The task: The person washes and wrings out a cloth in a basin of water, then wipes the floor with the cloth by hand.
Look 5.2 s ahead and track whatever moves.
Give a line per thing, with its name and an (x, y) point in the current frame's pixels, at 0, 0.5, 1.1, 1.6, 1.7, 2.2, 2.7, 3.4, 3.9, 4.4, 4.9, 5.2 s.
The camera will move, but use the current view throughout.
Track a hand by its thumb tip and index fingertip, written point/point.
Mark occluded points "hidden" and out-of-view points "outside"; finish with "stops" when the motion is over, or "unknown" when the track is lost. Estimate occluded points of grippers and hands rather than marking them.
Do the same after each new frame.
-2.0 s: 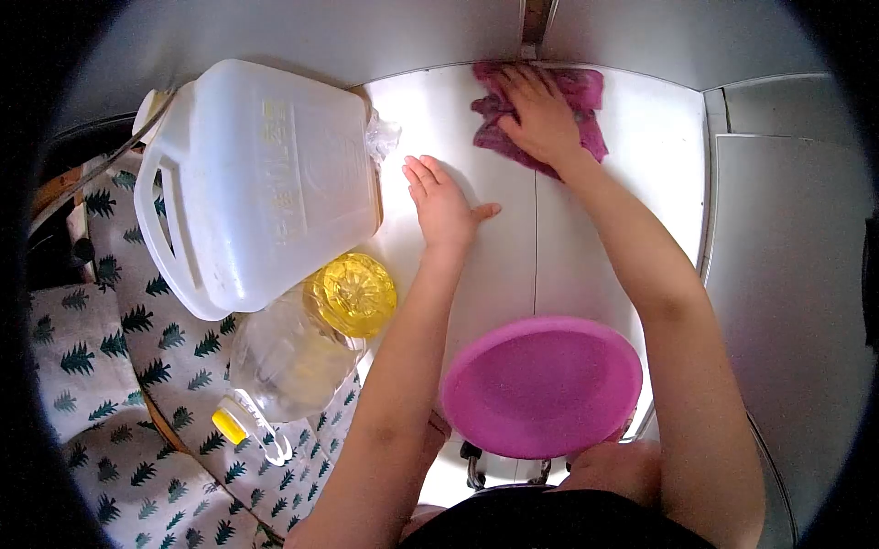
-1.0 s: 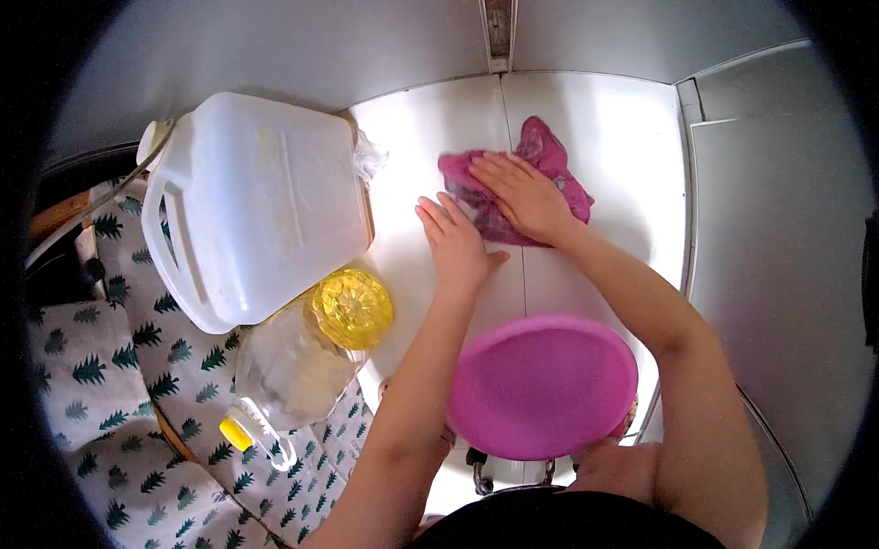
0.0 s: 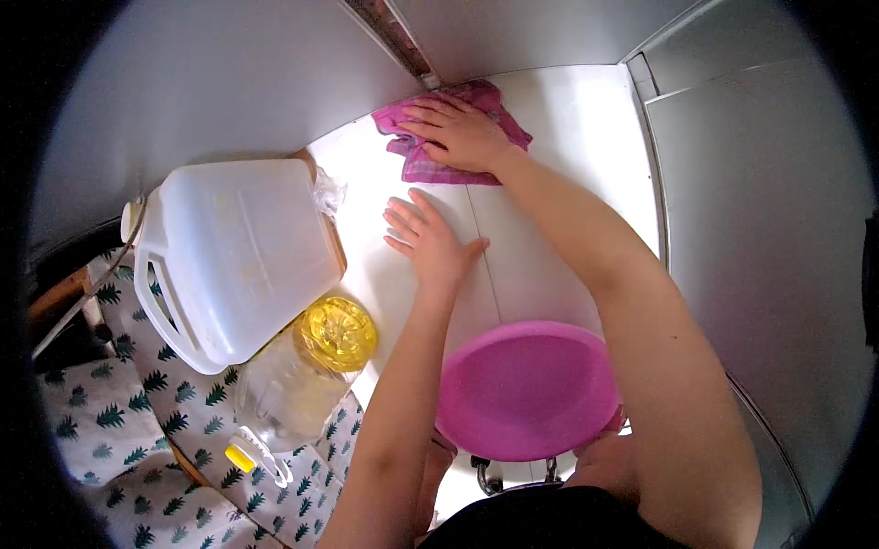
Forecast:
pink patterned cloth: (453, 133) (548, 122) (608, 182) (606, 153) (601, 134) (600, 161) (592, 238) (528, 140) (525, 147) (523, 146) (527, 181) (527, 181)
left hand: (483, 245)/(408, 195) (541, 236)/(476, 171) (545, 236)/(479, 167) (543, 237)/(479, 167) (542, 237)/(479, 168) (543, 236)/(480, 168) (536, 235)/(478, 170) (491, 238)/(421, 178) stops
right hand: (426, 146)/(402, 122) (522, 121)/(520, 89) (583, 181)/(618, 151) (584, 131)/(628, 106) (581, 111)/(623, 87) (573, 159)/(593, 122) (558, 244)/(579, 203) (480, 133)/(489, 91) (486, 138)/(500, 101) (486, 134)/(500, 106) (504, 125)/(492, 95) (504, 133)/(496, 97)

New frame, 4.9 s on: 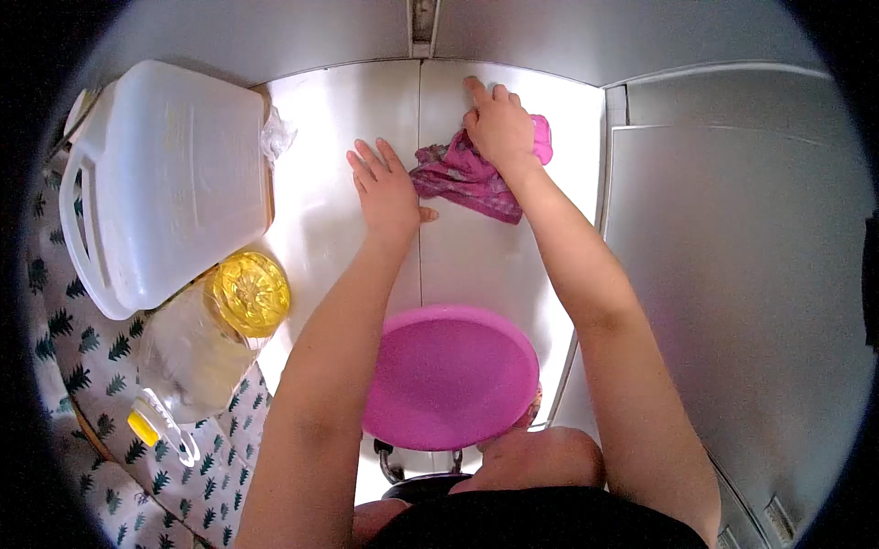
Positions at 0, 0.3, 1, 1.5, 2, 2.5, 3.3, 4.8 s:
pink patterned cloth: (481, 170) (480, 170) (470, 168) (470, 128) (459, 143) (548, 237) (547, 318) (543, 316)
pink plastic basin: (444, 377) (444, 377) (444, 377) (444, 377) (444, 377) (444, 377) (440, 397) (411, 417)
left hand: (432, 216)/(378, 143) (431, 217)/(377, 143) (431, 216)/(377, 143) (429, 215)/(377, 143) (429, 214)/(379, 145) (431, 223)/(415, 160) (459, 330)/(456, 254) (454, 352)/(448, 288)
right hand: (475, 112)/(473, 81) (473, 119)/(477, 84) (478, 156)/(515, 116) (428, 114)/(497, 81) (424, 168)/(430, 118) (514, 246)/(547, 213) (510, 335)/(550, 303) (507, 313)/(554, 286)

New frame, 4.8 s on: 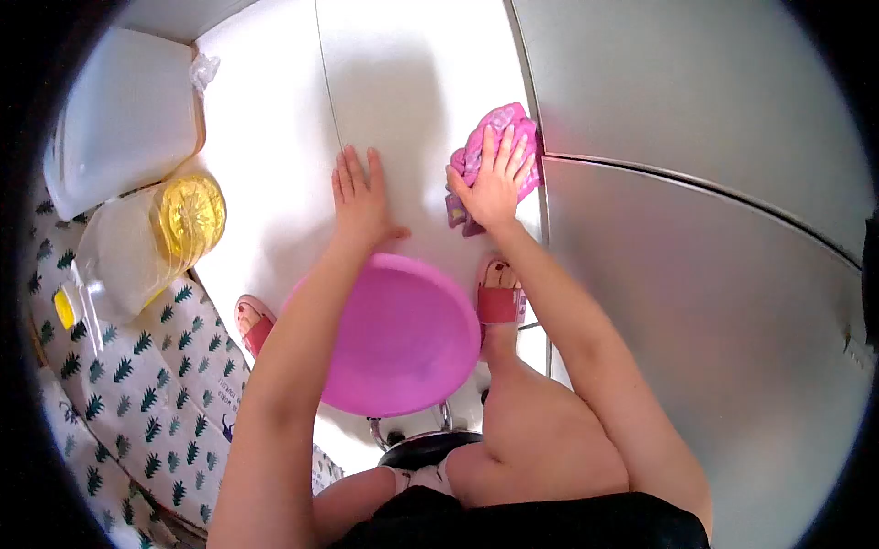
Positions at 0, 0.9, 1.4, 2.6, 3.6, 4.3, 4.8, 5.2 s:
pink patterned cloth: (492, 165) (438, 103) (458, 196) (460, 184) (415, 79) (467, 197) (489, 117) (478, 58)
left hand: (401, 232)/(370, 150) (401, 231)/(369, 150) (390, 227)/(369, 149) (432, 213)/(451, 171) (219, 133)/(199, 96) (269, 193)/(250, 99) (382, 184)/(374, 143) (385, 186)/(375, 142)
right hand: (449, 171)/(493, 127) (396, 120)/(416, 74) (429, 230)/(436, 182) (431, 229)/(439, 184) (370, 97)/(390, 51) (431, 237)/(451, 189) (451, 124)/(503, 84) (439, 55)/(491, 20)

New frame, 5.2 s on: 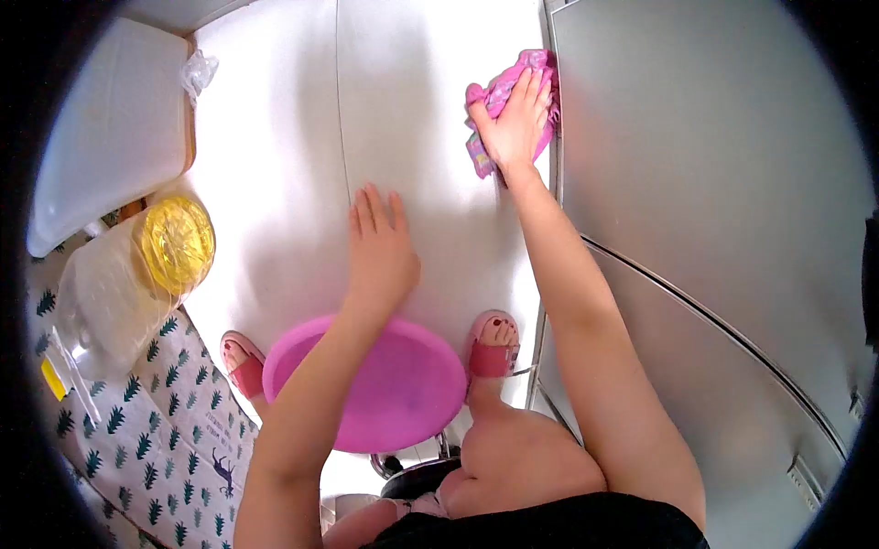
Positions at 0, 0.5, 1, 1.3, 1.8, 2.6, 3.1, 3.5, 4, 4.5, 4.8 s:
pink patterned cloth: (512, 113) (520, 78) (447, 114) (434, 186) (436, 237) (403, 212) (395, 204) (393, 187) (395, 94) (357, 107) (346, 168)
left hand: (398, 245)/(391, 195) (420, 180)/(420, 126) (405, 171)/(403, 116) (373, 210)/(388, 163) (385, 224)/(380, 201) (329, 218)/(326, 172) (395, 229)/(392, 176) (385, 200)/(400, 149) (369, 69)/(387, 30) (324, 111)/(299, 74) (316, 189)/(288, 147)
right hand: (472, 102)/(534, 71) (494, 70)/(521, 42) (447, 123)/(436, 101) (428, 201)/(414, 185) (456, 211)/(420, 205) (471, 223)/(475, 206) (398, 215)/(414, 167) (391, 193)/(425, 145) (374, 78)/(411, 38) (329, 103)/(324, 65) (317, 180)/(309, 132)

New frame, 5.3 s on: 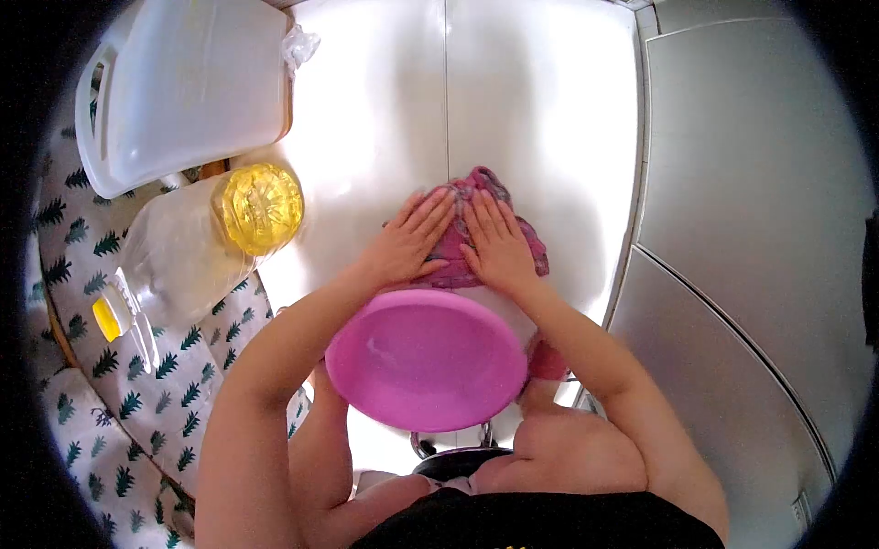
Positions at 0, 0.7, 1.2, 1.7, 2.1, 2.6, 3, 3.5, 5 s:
pink patterned cloth: (470, 233) (475, 197) (416, 110) (374, 177) (413, 234) (451, 200) (404, 93) (338, 104) (411, 292)
left hand: (448, 264)/(451, 204) (449, 214)/(473, 160) (383, 121)/(375, 76) (356, 211)/(328, 174) (381, 282)/(373, 236) (416, 230)/(428, 174) (372, 106)/(365, 64) (328, 142)/(300, 109) (385, 324)/(389, 288)
right hand: (463, 246)/(468, 202) (455, 198)/(496, 156) (377, 115)/(400, 67) (346, 208)/(338, 153) (401, 269)/(380, 217) (443, 217)/(451, 158) (382, 102)/(384, 50) (314, 113)/(305, 70) (430, 318)/(409, 284)

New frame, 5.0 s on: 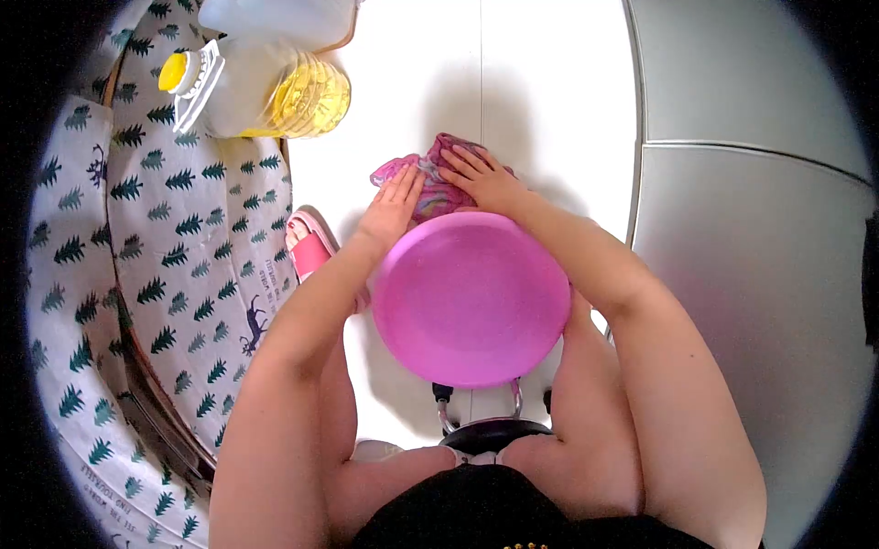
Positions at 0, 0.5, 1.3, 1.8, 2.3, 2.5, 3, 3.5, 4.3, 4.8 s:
pink patterned cloth: (439, 178) (479, 214) (494, 134) (489, 79) (393, 117) (381, 136) (393, 172) (362, 160) (429, 96) (382, 129)
clear oil bottle with yellow cap: (264, 91) (264, 91) (264, 91) (264, 91) (264, 91) (264, 91) (264, 91) (276, 76) outside outside
left hand: (410, 214)/(419, 173) (430, 242)/(438, 216) (446, 146)/(441, 113) (362, 217)/(364, 182) (359, 201)/(361, 163) (354, 202)/(349, 165) (302, 158)/(262, 138) (306, 151)/(273, 114) (390, 107)/(348, 53) (370, 130)/(362, 85)
right hand: (456, 209)/(439, 170) (477, 237)/(462, 211) (516, 130)/(547, 107) (446, 67)/(498, 42) (357, 142)/(362, 100) (363, 166)/(347, 132) (388, 182)/(374, 180) (359, 133)/(365, 81) (439, 68)/(455, 30) (390, 114)/(381, 96)

